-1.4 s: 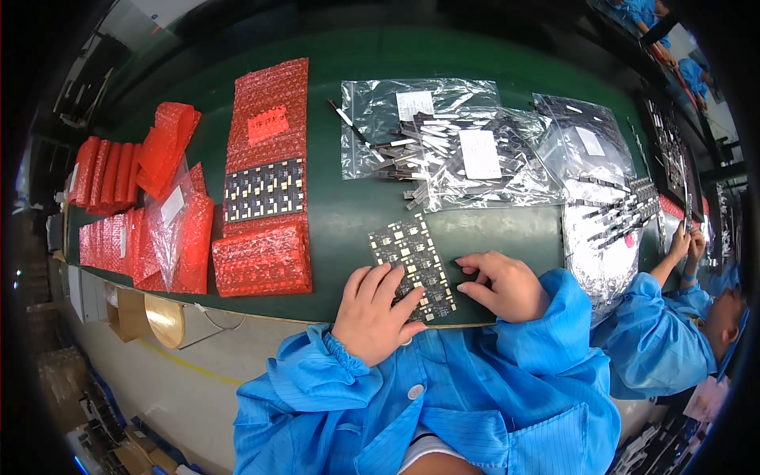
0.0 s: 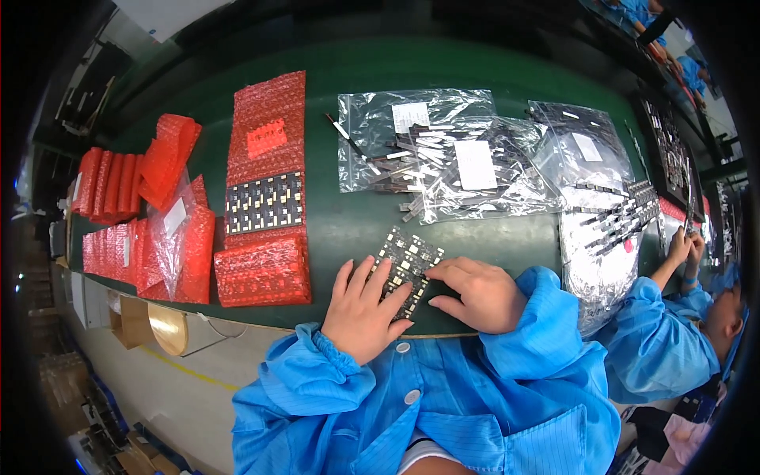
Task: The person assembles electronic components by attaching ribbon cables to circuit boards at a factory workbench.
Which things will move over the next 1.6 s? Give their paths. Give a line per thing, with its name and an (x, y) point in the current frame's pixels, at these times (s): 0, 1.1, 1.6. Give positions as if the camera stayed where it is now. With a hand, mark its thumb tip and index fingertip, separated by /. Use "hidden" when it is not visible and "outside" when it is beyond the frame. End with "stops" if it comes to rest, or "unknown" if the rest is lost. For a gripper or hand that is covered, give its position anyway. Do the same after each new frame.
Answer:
left hand: (404, 321)/(407, 288) (387, 184)/(376, 173) (354, 145)/(326, 125)
right hand: (439, 300)/(433, 272) (459, 220)/(461, 209) (462, 220)/(464, 218)

